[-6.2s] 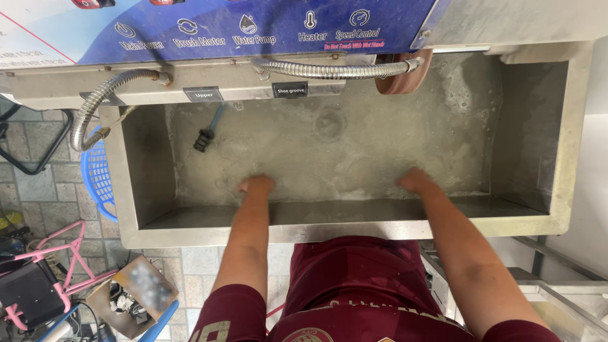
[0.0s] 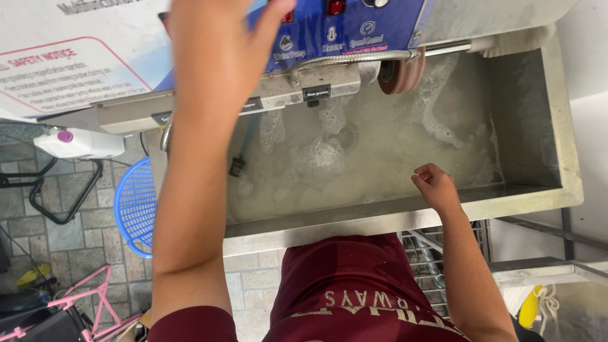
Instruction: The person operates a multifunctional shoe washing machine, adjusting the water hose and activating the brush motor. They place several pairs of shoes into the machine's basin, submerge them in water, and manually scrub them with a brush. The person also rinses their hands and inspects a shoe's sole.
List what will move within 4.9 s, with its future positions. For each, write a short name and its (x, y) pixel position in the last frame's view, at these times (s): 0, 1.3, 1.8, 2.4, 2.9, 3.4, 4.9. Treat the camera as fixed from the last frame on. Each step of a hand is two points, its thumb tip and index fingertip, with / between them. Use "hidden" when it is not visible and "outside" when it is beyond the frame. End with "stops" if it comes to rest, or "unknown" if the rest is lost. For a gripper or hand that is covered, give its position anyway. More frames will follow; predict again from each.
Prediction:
left hand: (284, 9)/outside (237, 23)/(207, 19) (237, 36)/(218, 4) (235, 37)/(218, 7) (235, 43)/(225, 7) (232, 39)/(226, 7) (238, 27)/(228, 10)
right hand: (415, 177)/(419, 172) (391, 181)/(396, 172) (389, 129)/(423, 109) (384, 88)/(420, 73) (388, 79)/(419, 71) (390, 77)/(418, 74) (384, 82)/(414, 76)

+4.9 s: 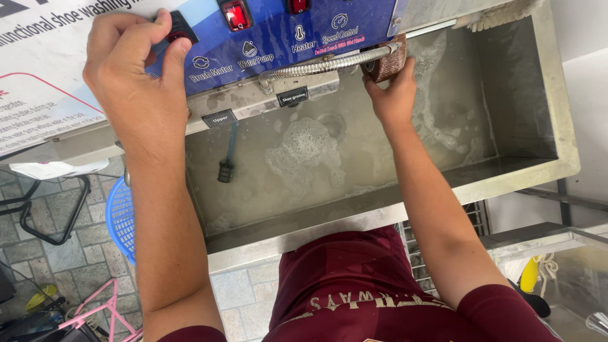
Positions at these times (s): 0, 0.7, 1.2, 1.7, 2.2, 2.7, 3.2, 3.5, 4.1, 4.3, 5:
left hand: (187, 47)/(170, 31) (183, 45)/(168, 28) (183, 44)/(169, 26) (183, 44)/(168, 26) (183, 42)/(170, 27) (183, 42)/(170, 27) (210, 77)/(186, 52) (341, 156)/(341, 145) (346, 143)/(344, 132) (286, 118)/(285, 113) (256, 30)/outside
right hand: (365, 73)/(396, 63) (368, 64)/(397, 39) (369, 61)/(408, 31) (364, 66)/(397, 44) (364, 61)/(395, 37) (372, 61)/(400, 33) (375, 57)/(396, 33) (372, 62)/(397, 37) (372, 59)/(405, 28) (373, 56)/(394, 34) (384, 134)/(386, 125)

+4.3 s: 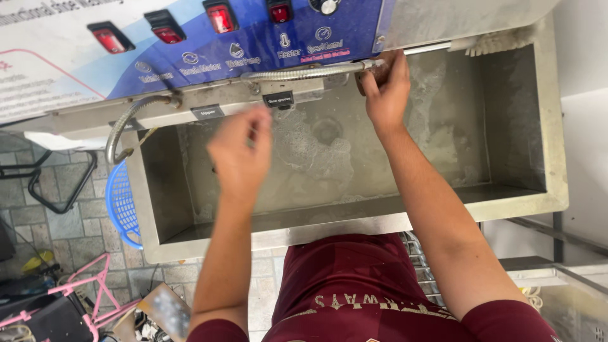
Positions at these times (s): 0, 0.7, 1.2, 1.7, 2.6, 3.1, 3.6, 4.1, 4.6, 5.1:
left hand: (264, 119)/(263, 114) (235, 33)/(211, 2) (230, 31)/(213, 2) (236, 56)/(218, 19) (146, 69)/(127, 57) (365, 255)/(364, 253) (407, 314)/(409, 308) (391, 333)/(395, 323) outside outside/(491, 327)
right hand: (366, 70)/(389, 51) (375, 146)/(379, 138) (371, 154)/(375, 146) (389, 170)/(392, 165) (424, 305)/(422, 301) (433, 318)/(428, 311) outside outside outside outside

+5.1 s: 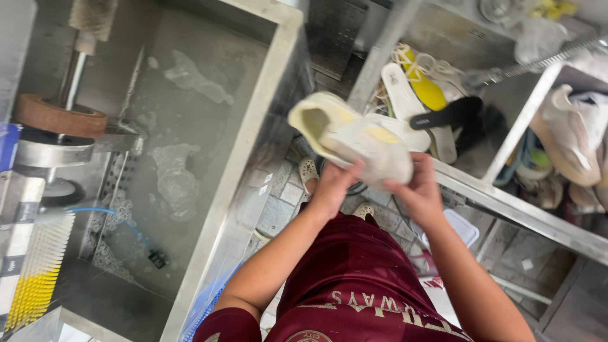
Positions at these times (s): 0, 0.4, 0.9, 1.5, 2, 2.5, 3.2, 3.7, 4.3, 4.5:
white sneaker with yellow stripe: (353, 141) (196, 76) (227, 82) (248, 79) stops
left hand: (360, 163)/(349, 142) (205, 93)/(179, 84) (239, 109)/(218, 82) (247, 117)/(230, 102) (223, 88)/(203, 73) (260, 78)/(252, 49) (244, 118)/(229, 102) (219, 85)/(208, 71) (253, 159)/(251, 140) (245, 119)/(242, 101)
right hand: (388, 183)/(404, 158) (319, 151)/(322, 134) (437, 189)/(444, 187) (553, 193)/(592, 202) (350, 101)/(365, 79) (265, 27)/outside (263, 33)/outside (267, 36)/outside (270, 41)/(283, 1) (269, 42)/(284, 3)

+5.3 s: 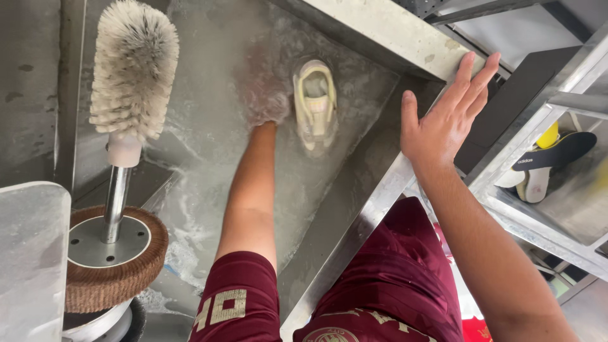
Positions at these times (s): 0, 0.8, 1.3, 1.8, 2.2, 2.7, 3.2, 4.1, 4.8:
white sneaker with beige sole: outside outside outside outside outside outside outside outside (287, 133)
left hand: (295, 93)/(280, 59) (263, 224)/(242, 213) (223, 245)/(200, 267) (249, 145)/(214, 142) (290, 107)/(270, 88) (274, 48)/(226, 56) (300, 112)/(294, 103) outside/(605, 274) (324, 162)/(273, 148)
right hand: (413, 106)/(473, 61) (418, 93)/(457, 77) (413, 97)/(443, 90) (416, 106)/(467, 61) (412, 113)/(465, 65) (455, 165)/(490, 132) outside outside (545, 268)/(555, 248)

